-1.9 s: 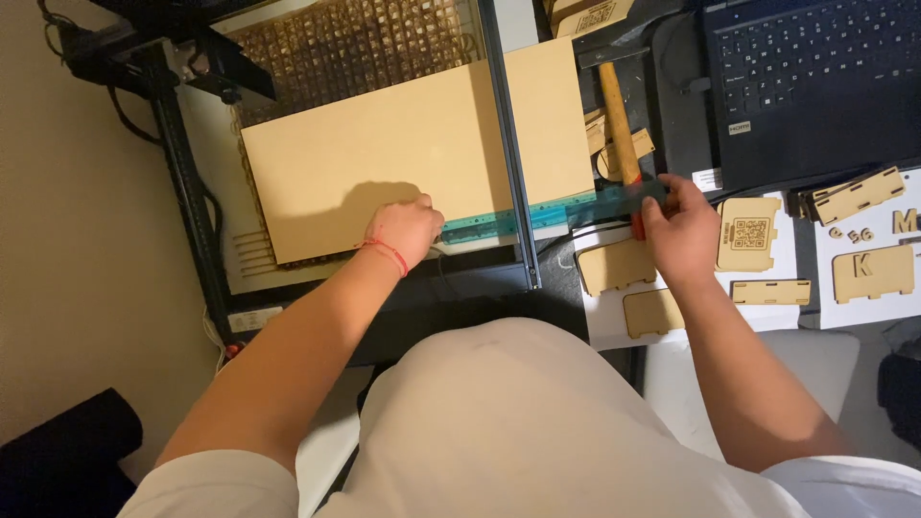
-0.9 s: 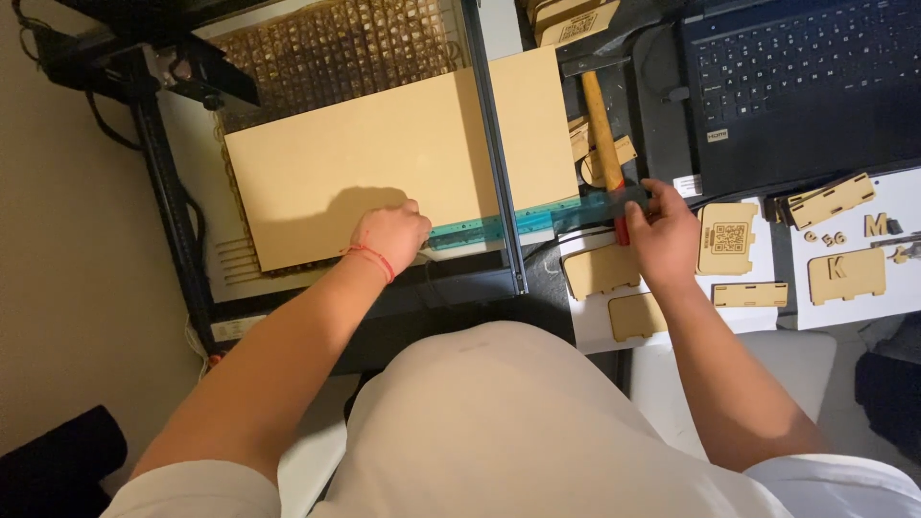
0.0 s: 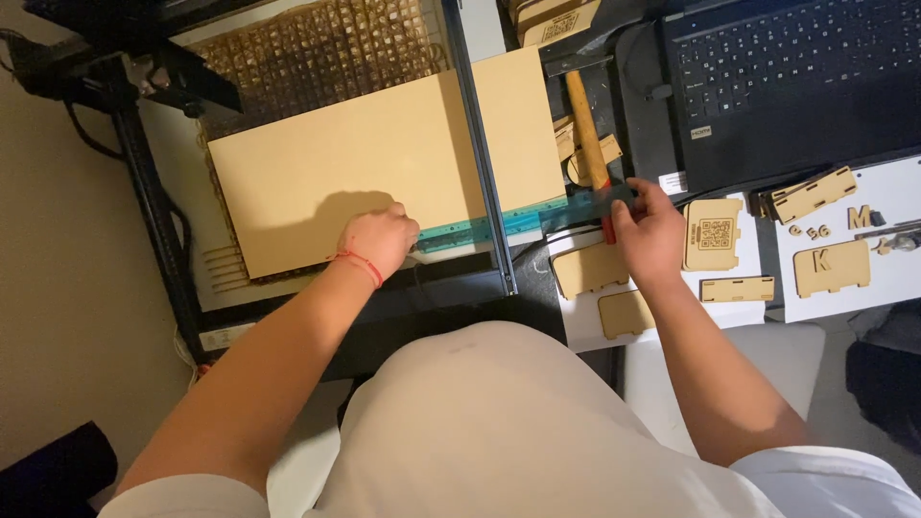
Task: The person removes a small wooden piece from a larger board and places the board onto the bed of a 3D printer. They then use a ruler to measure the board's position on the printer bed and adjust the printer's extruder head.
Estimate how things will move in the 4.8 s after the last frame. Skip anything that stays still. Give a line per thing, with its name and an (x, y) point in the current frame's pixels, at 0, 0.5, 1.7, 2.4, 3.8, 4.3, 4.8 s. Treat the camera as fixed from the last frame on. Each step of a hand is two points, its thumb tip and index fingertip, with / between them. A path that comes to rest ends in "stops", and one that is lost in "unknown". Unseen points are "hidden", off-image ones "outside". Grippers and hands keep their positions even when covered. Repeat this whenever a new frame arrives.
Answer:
translucent teal ruler: (522, 220) (522, 221) (615, 195) (423, 291) hidden hidden (570, 392)
left hand: (410, 238)/(399, 250) (412, 241)/(401, 248) (405, 238)/(403, 244) (310, 298)/(327, 269) (233, 216)/(211, 167) stops
right hand: (619, 205)/(629, 184) (621, 204)/(629, 183) (739, 160)/(744, 139) (598, 222)/(604, 195) unknown

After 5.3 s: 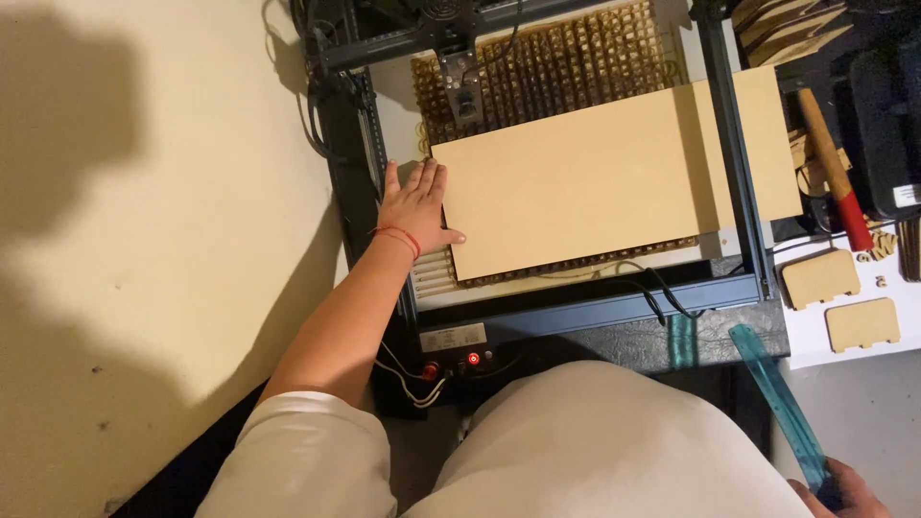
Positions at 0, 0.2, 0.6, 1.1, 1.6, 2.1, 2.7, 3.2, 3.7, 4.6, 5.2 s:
translucent teal ruler: (781, 407) (780, 413) (708, 409) (651, 349) (642, 346) (647, 346) (654, 332) stops
black laser head module: (460, 83) (460, 83) (460, 83) (460, 83) (460, 83) (460, 83) (448, 59) (409, 73) (413, 108) (423, 110) (428, 108)
left hand: (465, 236)/(443, 167) (466, 242)/(445, 167) (463, 231)/(440, 158) (464, 202)/(440, 159) (466, 188)/(441, 149) (469, 185)/(444, 146) (488, 67)/(413, 51) (442, 85)/(378, 61) (430, 122)/(387, 85) (435, 121)/(393, 80) (437, 121)/(394, 78)
right hand: (781, 479)/(813, 471) (784, 484)/(818, 470) (756, 477)/(763, 432) (689, 368)/(677, 339) (685, 357)/(662, 335) (664, 373)/(668, 342) (663, 377)/(650, 341) (669, 363)/(644, 329) (672, 386)/(658, 333) (654, 387)/(654, 334) (656, 384)/(655, 335)

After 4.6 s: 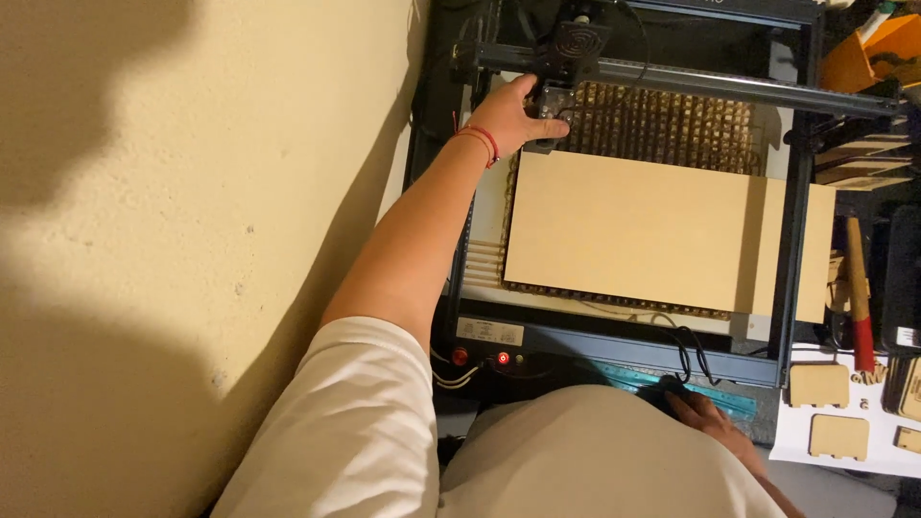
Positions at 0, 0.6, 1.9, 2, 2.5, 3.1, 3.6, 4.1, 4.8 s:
black laser head module: (551, 112) (553, 113) (542, 198) (542, 204) (536, 246) (535, 256) stops
left hand: (570, 126)/(533, 75) (567, 127)/(533, 74) (525, 174)/(528, 163) (522, 182)/(526, 169) (507, 228)/(517, 214) (517, 254)/(510, 228) stops
right hand: (660, 440)/(668, 391) (663, 437)/(670, 392) (667, 440)/(670, 392) (665, 440)/(670, 391) (672, 452)/(667, 410) (575, 344)/(590, 288) stops

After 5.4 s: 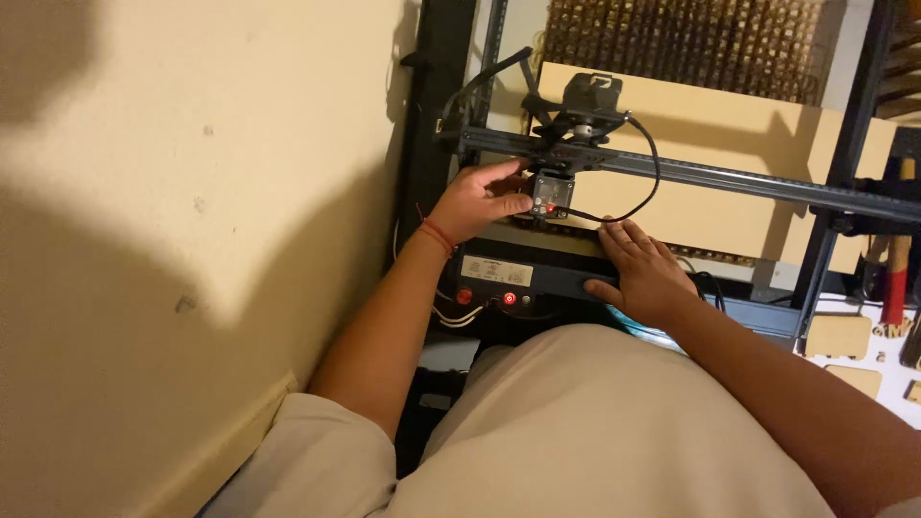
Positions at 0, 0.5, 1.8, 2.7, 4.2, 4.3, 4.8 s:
black laser head module: (553, 194) (551, 196) (548, 199) (559, 126) (554, 28) (554, 21) (539, 7)
left hand: (530, 204)/(517, 163) (530, 208)/(518, 165) (541, 249)/(536, 249) (591, 192)/(555, 171) (589, 61)/(543, 7) (587, 53)/(550, 5) (567, 40)/outside

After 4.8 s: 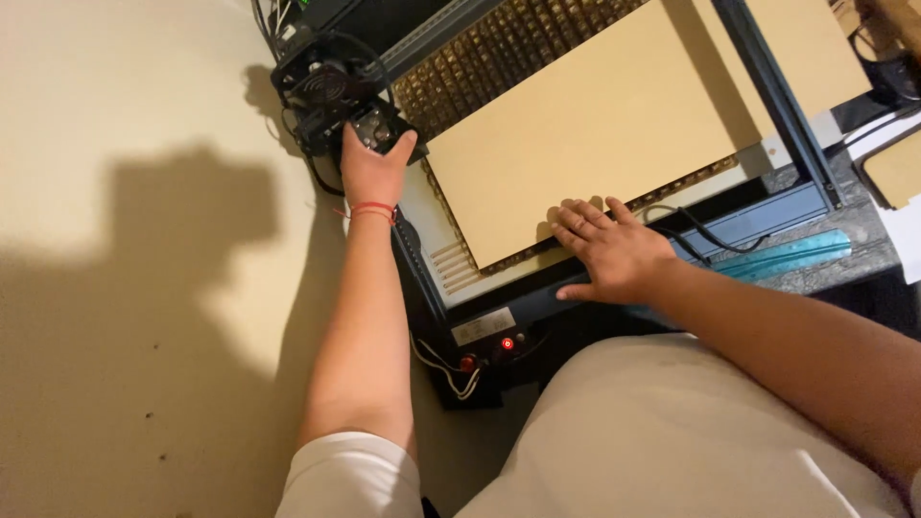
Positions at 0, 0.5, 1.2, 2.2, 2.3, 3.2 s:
black laser head module: (380, 129) (378, 129) (388, 136) (415, 230) (420, 249) (459, 283)
left hand: (408, 136)/(362, 121) (410, 135)/(365, 125) (401, 135)/(380, 146) (431, 235)/(409, 256) (436, 254)/(416, 264) (478, 291)/(466, 314)
right hand: (555, 301)/(556, 229) (559, 298)/(553, 232) outside/(895, 305) outside/(907, 300) outside/(890, 313) outside

